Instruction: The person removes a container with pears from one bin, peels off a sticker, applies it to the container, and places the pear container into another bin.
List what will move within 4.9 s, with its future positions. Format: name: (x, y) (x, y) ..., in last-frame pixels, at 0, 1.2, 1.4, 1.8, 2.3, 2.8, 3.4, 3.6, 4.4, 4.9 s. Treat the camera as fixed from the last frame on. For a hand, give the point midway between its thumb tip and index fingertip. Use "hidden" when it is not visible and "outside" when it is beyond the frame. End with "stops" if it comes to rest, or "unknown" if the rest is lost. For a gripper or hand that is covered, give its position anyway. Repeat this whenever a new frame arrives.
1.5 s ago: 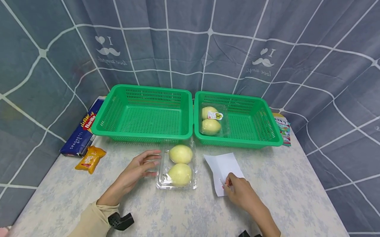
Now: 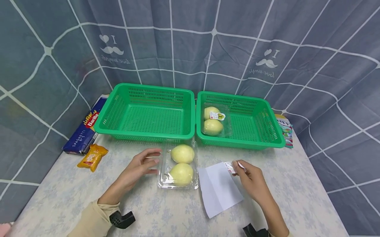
white sticker with pear picture: (230, 167) (180, 155) (180, 154) (179, 155) (180, 155) stops
left hand: (157, 155) (175, 154) (173, 154) (171, 153) (173, 153) (172, 159) (179, 157) (179, 162) unknown
right hand: (230, 167) (185, 153) (184, 150) (184, 153) (185, 152) (185, 157) (182, 161) (184, 165) (208, 181) (233, 174)

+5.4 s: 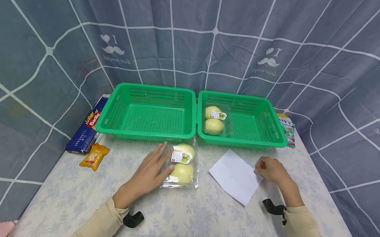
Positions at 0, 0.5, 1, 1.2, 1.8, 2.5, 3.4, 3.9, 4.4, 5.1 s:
clear plastic container with two pears: (180, 166) (180, 166) (180, 166) (181, 164) (181, 165) (199, 170) (225, 155) (233, 151) (236, 150) (246, 129)
white sticker with pear picture: (181, 157) (181, 157) (181, 157) (182, 157) (183, 159) (201, 164) (227, 149) (235, 145) (237, 143) (248, 124)
white sheet of backing paper: (236, 176) (246, 171) stops
left hand: (170, 157) (160, 153) (158, 156) (159, 156) (160, 157) (176, 164) (202, 149) (209, 146) (212, 145) (226, 126)
right hand: (255, 171) (228, 166) (198, 160) (197, 161) (198, 163) (217, 164) (244, 152) (250, 147) (253, 145) (259, 125)

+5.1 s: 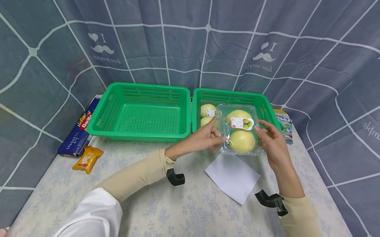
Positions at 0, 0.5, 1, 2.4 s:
clear plastic container with two pears: (239, 130) (244, 129) (248, 122) (245, 120)
white sticker with pear picture: (242, 123) (247, 122) (251, 115) (248, 115)
left hand: (220, 126) (225, 124) (229, 117) (239, 131)
right hand: (254, 124) (258, 123) (263, 116) (253, 120)

